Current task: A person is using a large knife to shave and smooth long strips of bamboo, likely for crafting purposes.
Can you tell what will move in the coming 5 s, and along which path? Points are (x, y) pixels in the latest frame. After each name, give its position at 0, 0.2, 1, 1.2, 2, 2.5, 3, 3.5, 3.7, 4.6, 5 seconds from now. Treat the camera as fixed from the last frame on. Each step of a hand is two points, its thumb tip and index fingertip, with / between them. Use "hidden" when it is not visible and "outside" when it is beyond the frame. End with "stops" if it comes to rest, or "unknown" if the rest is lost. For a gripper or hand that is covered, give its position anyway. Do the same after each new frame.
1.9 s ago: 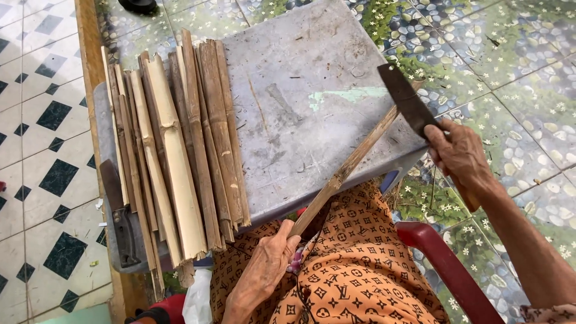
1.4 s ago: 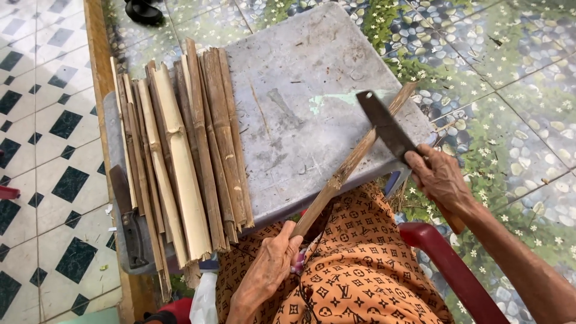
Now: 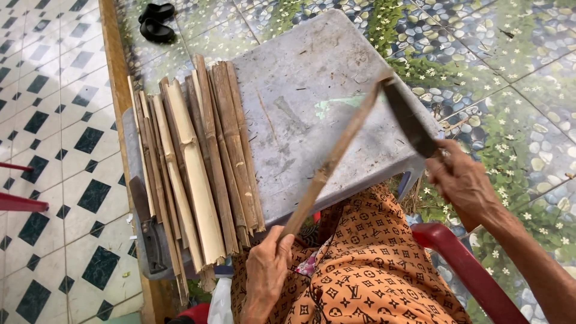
large dark-bladed knife with wooden handle: (428, 147) (369, 186) (438, 123) (423, 131) (433, 134) (418, 158) (412, 156) (386, 164) (422, 135) (426, 142) (428, 135)
brown bamboo strip with pointed tip: (328, 167) (289, 143) (349, 184) stops
left hand: (289, 237)/(288, 233) (271, 233)/(274, 226) (312, 251)/(304, 228) (309, 246)/(301, 220) (312, 251)/(304, 221) stops
right hand: (430, 168)/(427, 155) (386, 206)/(369, 189) (451, 142)/(450, 129) (432, 147)/(433, 119) (443, 149)/(445, 121) (431, 176)/(429, 149) (425, 173)/(421, 148) (406, 174)/(398, 150) (431, 153)/(429, 125) (436, 160)/(435, 132) (435, 154)/(433, 129)

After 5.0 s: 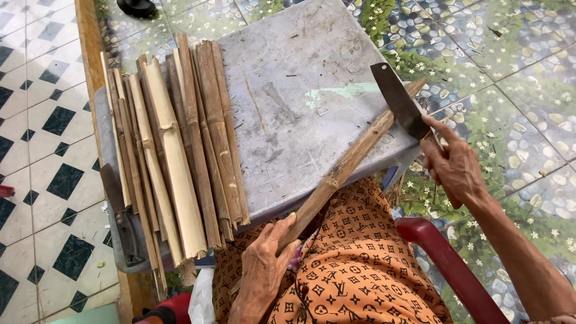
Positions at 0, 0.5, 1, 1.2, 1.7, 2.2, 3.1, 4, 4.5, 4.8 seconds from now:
large dark-bladed knife with wooden handle: (418, 130) (398, 144) (408, 135) (400, 137) (375, 156) (408, 158) (450, 124) (447, 123) (453, 120) (444, 106)
brown bamboo strip with pointed tip: (337, 176) (337, 178) (336, 178) (335, 178) (336, 177) (299, 150) (324, 181) (326, 184) stops
left hand: (297, 244)/(292, 214) (297, 242)/(292, 212) (298, 242)/(292, 213) (299, 242)/(291, 212) (299, 240)/(292, 212) (278, 238)/(263, 216) (284, 251)/(279, 221) (275, 253)/(275, 223) stops
right hand: (424, 150)/(423, 123) (413, 154)/(410, 128) (421, 149)/(419, 122) (411, 155)/(410, 128) (392, 168)/(388, 141) (421, 180)/(417, 147) (460, 141)/(465, 108) (457, 136)/(460, 108) (461, 135)/(465, 107) (452, 120)/(456, 92)

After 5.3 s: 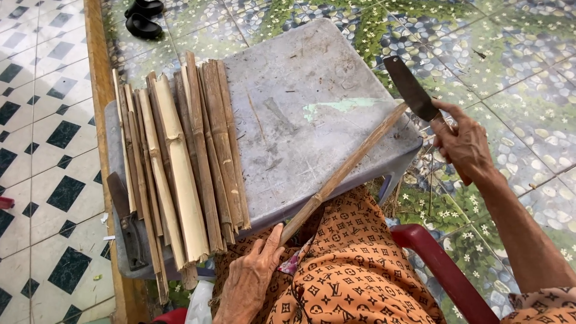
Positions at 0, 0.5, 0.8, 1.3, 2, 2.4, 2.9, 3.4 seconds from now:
large dark-bladed knife with wooden handle: (428, 114) (415, 128) (417, 123) (405, 139) (396, 146) (402, 144) (378, 164) (393, 136)
brown bamboo strip with pointed tip: (326, 191) (326, 190) (327, 191) (328, 189) (329, 189) (334, 184) (346, 168) (340, 168)
left hand: (279, 253)/(278, 224) (279, 251)/(278, 223) (281, 252)/(280, 223) (282, 251)/(280, 224) (283, 250)/(281, 223) (290, 245)/(287, 218) (304, 227)/(301, 202) (299, 227)/(298, 203)
right hand: (435, 128)/(435, 103) (424, 139)/(423, 115) (423, 136)/(422, 112) (418, 149)/(416, 124) (409, 156)/(405, 132) (410, 160)/(407, 136) (395, 175)/(389, 151) (406, 152)/(403, 128)

